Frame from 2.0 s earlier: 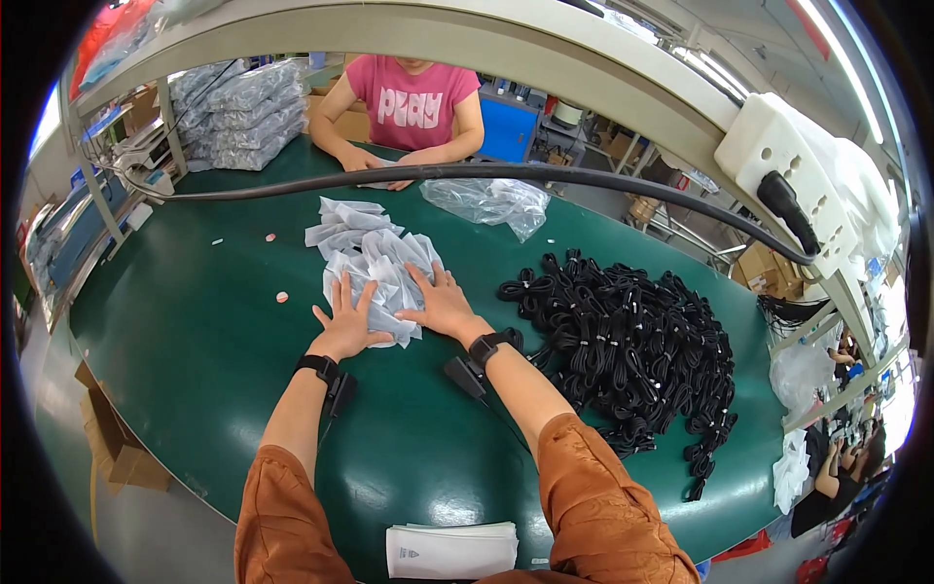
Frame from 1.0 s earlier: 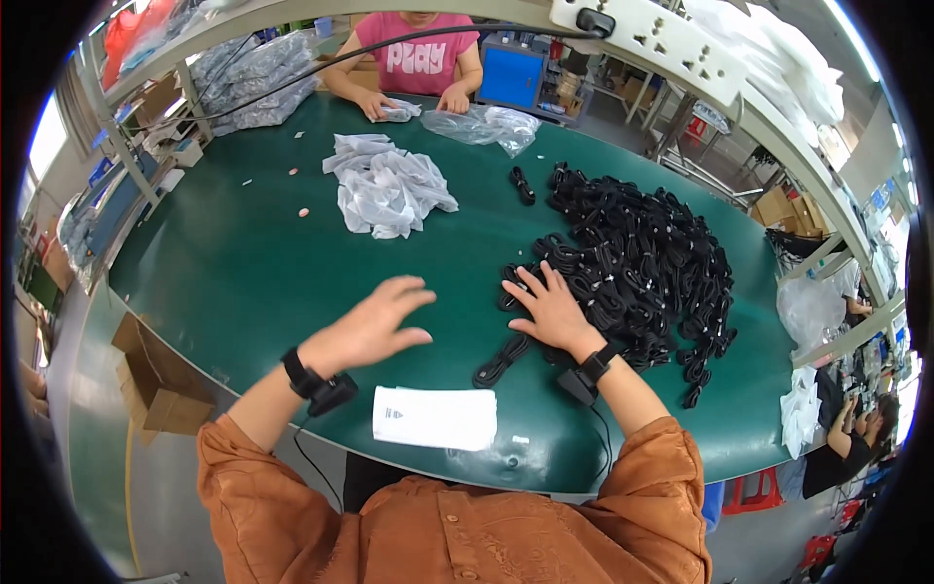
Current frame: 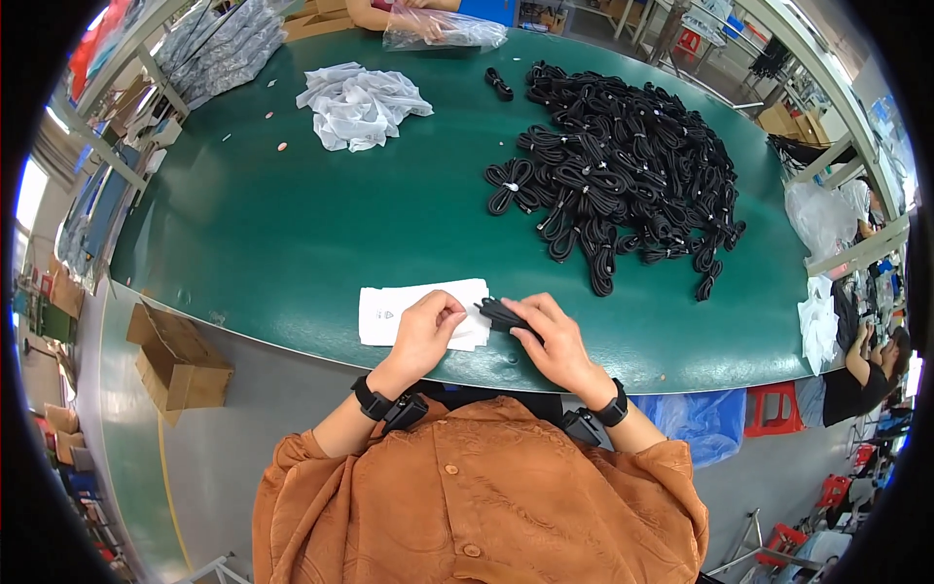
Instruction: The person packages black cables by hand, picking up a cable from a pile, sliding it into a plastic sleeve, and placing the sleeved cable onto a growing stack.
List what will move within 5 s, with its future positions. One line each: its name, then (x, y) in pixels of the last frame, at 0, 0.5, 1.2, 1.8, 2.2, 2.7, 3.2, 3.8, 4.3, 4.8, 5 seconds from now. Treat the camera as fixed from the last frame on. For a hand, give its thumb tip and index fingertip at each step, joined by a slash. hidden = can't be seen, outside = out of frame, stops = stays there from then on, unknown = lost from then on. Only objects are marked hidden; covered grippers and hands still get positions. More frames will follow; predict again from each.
coiled black cable: (506, 317) (489, 332) hidden hidden hidden hidden hidden hidden hidden hidden hidden
translucent plastic sleeve: (435, 318) (436, 299) (402, 177) (383, 143) stops
coiled black cable: hidden hidden hidden (595, 292) (577, 315) (504, 335) (496, 324) hidden hidden hidden hidden
translucent plastic sleeve: hidden hidden hidden hidden hidden (428, 320) (440, 312) (420, 168) stops
coiled black cable: (600, 269) (600, 269) (602, 270) (604, 271) (593, 290) (582, 292) (582, 292) (566, 298) (506, 324) (495, 339) (485, 328)
left hand: (462, 316)/(458, 314) (474, 326)/(473, 322) (377, 153)/(383, 154) (471, 335)/(469, 325) (464, 316)/(459, 314) (464, 314)/(462, 311) (484, 306)/(480, 302) (470, 326)/(469, 318) (463, 320)/(456, 318) (475, 328)/(472, 325) (477, 319)/(474, 318)
right hand: (519, 329)/(511, 297) (503, 340)/(497, 321) (592, 275)/(601, 248) (610, 312)/(609, 294) (603, 324)/(601, 313) (539, 341)/(530, 328) (508, 331)/(502, 311) (573, 316)/(579, 292) (525, 339)/(517, 318) (510, 348)/(500, 331) (501, 338)/(495, 321)

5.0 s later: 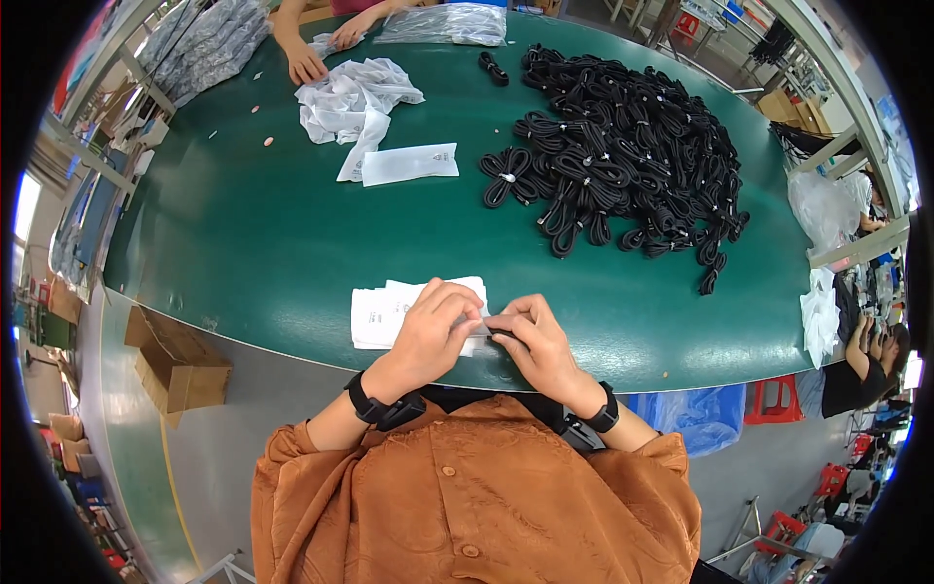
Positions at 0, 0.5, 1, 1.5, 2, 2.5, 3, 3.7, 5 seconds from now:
translucent plastic sleeve: (435, 312) (388, 192) (370, 176) (370, 176) (370, 176) (370, 176) (370, 176) (370, 176) hidden
coiled black cable: hidden (563, 233) (567, 281) (505, 346) (493, 323) (447, 218) hidden hidden hidden
translucent plastic sleeve: hidden hidden hidden (423, 323) (439, 320) (438, 218) (468, 240) (411, 135) (411, 135)
coiled black cable: hidden hidden (540, 224) (540, 224) (540, 224) hidden hidden (529, 271) hidden
left hand: (474, 318)/(469, 317) (390, 200)/(384, 182) (463, 326)/(458, 322) (461, 322)/(457, 319) (472, 314)/(469, 310) (427, 204)/(428, 204) (436, 190)/(440, 194) (469, 327)/(467, 318) (381, 183)/(386, 178)
right hand: (498, 335)/(492, 318) (556, 256)/(563, 229) (581, 307)/(584, 307) (532, 352)/(533, 349) (503, 335)/(498, 313) (512, 255)/(501, 219) (488, 216)/(491, 210) (540, 282)/(541, 259) (564, 209)/(570, 181)

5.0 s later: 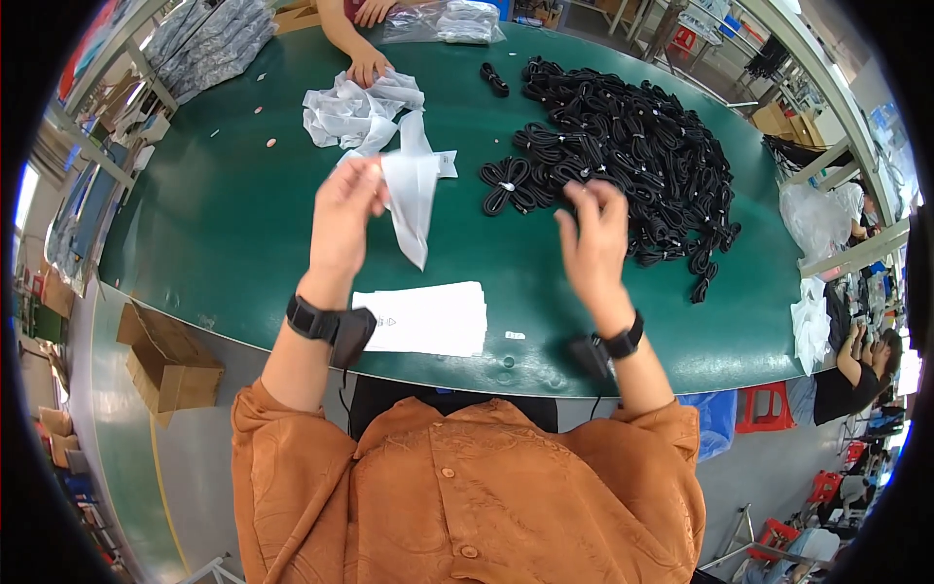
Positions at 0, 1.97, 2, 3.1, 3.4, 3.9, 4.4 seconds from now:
translucent plastic sleeve: (412, 207) (400, 183) stops
translucent plastic sleeve: hidden (447, 308) (451, 303) (396, 198) (399, 144) stops
coiled black cable: hidden (569, 260) (569, 260) (574, 267) (572, 273) (516, 323) (491, 347)
left hand: (390, 187)/(394, 182) (465, 292)/(461, 288) (456, 280)/(453, 278) (389, 175)/(383, 174) (380, 166)/(373, 151) (462, 329)/(456, 323) (467, 332)/(466, 331)
right hand: (563, 219)/(570, 192) (484, 318)/(497, 292) (487, 313)/(500, 286) (569, 277)/(582, 258) (571, 282)/(578, 262) (524, 330)/(521, 306) (506, 347)/(499, 330)

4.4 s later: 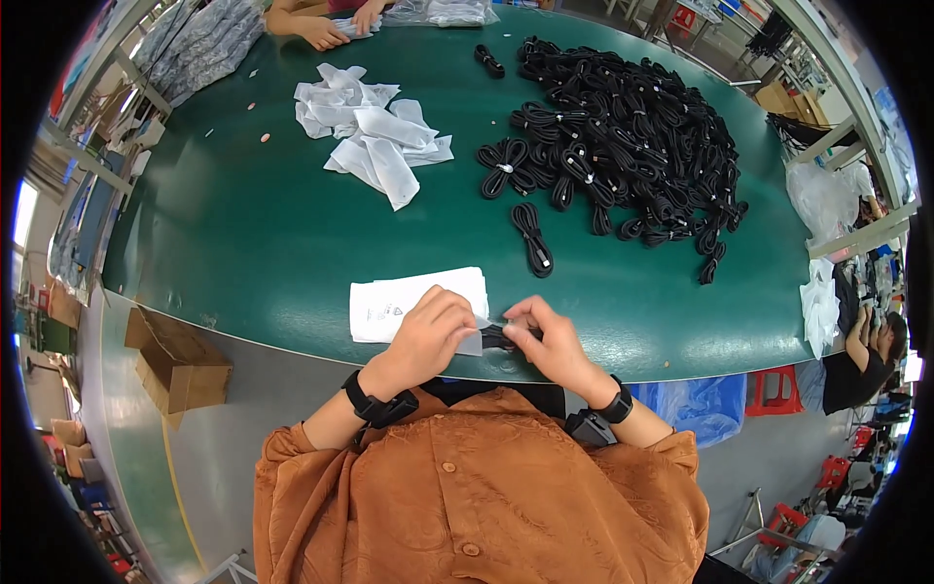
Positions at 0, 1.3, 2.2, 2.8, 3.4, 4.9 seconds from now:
translucent plastic sleeve: (426, 321) (348, 192) stops
coiled black cable: (531, 239) (513, 321) (488, 299) hidden hidden hidden
translucent plastic sleeve: hidden (421, 310) (426, 297) (392, 187) (381, 191) (381, 191)
coiled black cable: hidden hidden (504, 169) (505, 174) (519, 290) hidden
translucent plastic sleeve: hidden hidden hidden hidden (429, 313) (443, 182)
left hand: (468, 321)/(467, 320) (457, 318)/(452, 314) (448, 288)/(443, 285) (400, 204)/(390, 183) (466, 318)/(460, 314) (478, 335)/(474, 325)
right hand: (509, 335)/(502, 318) (529, 328)/(526, 307) (494, 311)/(474, 304) (522, 176)/(506, 155) (527, 295)/(521, 273) (535, 216)/(542, 200)

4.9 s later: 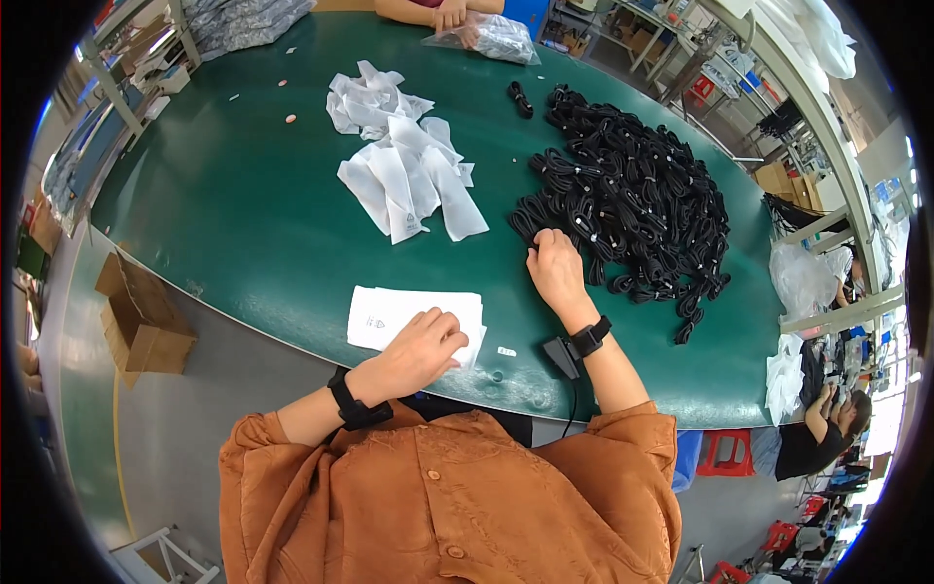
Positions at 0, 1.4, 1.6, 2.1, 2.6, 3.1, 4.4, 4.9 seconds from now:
coiled black cable: (537, 231) (494, 353) (509, 329) (517, 314) (474, 282) (513, 293) (485, 311) hidden
translucent plastic sleeve: hidden (417, 304) (409, 299) (416, 299) (418, 300) (417, 301) (430, 289) (451, 231)
left hand: (461, 355)/(460, 344) (456, 330)/(455, 327) (446, 320)/(445, 316) (452, 321)/(450, 319) (443, 317)/(442, 315) (441, 309)/(441, 305) (463, 298)/(461, 294) (437, 205)/(440, 200)
right hand: (531, 252)/(541, 238) (510, 339)/(498, 353) (525, 330)/(512, 338) (534, 320)/(520, 318) (450, 323)/(459, 311) (501, 322)/(507, 290) (494, 322)/(495, 299) (493, 275)/(503, 249)

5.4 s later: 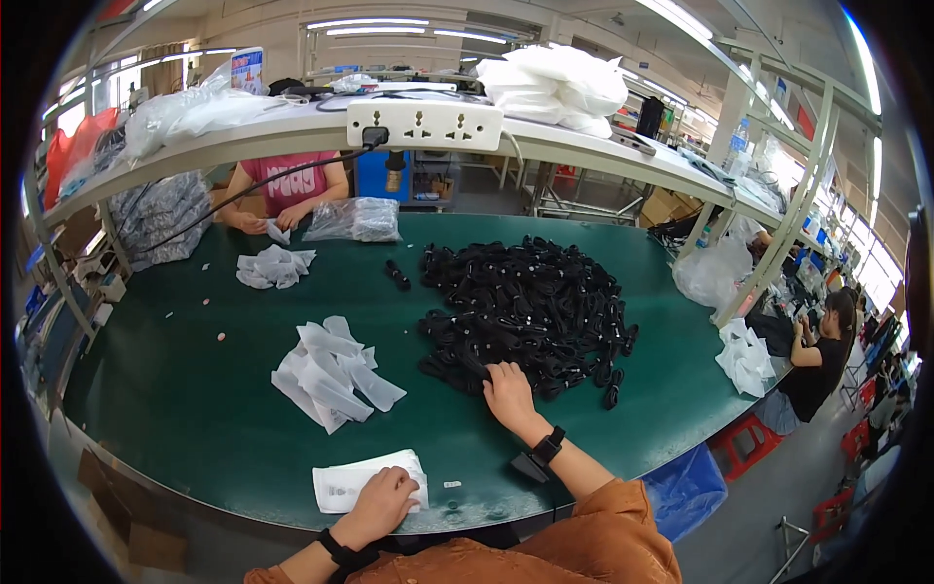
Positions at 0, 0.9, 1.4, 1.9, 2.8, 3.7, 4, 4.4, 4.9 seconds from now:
coiled black cable: (482, 371) (452, 490) (431, 465) hidden hidden hidden hidden hidden hidden
translucent plastic sleeve: hidden (374, 486) (381, 469) (346, 393) (348, 395) (348, 395) (348, 395) (348, 395) hidden
coiled black cable: hidden (491, 396) (491, 396) (496, 389) (442, 477) (429, 478) (430, 467) hidden hidden
translucent plastic sleeve: hidden hidden hidden hidden (374, 485) (376, 480) (385, 475) (341, 366) (348, 398)
coiled black cable: hidden hidden hidden hidden (463, 377) (463, 377) (463, 377) (465, 375) (456, 432)
left hand: (418, 497)/(414, 486) (412, 483)/(409, 481) (406, 457)/(401, 452) (344, 395)/(339, 385) (405, 484)/(399, 480) (408, 473)/(405, 470) (408, 465)/(403, 460) (337, 373)/(335, 363) (411, 490)/(408, 483)
right hand: (487, 382)/(488, 366) (460, 499)/(444, 480) (448, 471)/(424, 462) (491, 403)/(491, 388) (467, 486)/(453, 469) (448, 486)/(430, 474) (435, 477)/(422, 462) (456, 392)/(457, 374) (465, 445)/(463, 420)

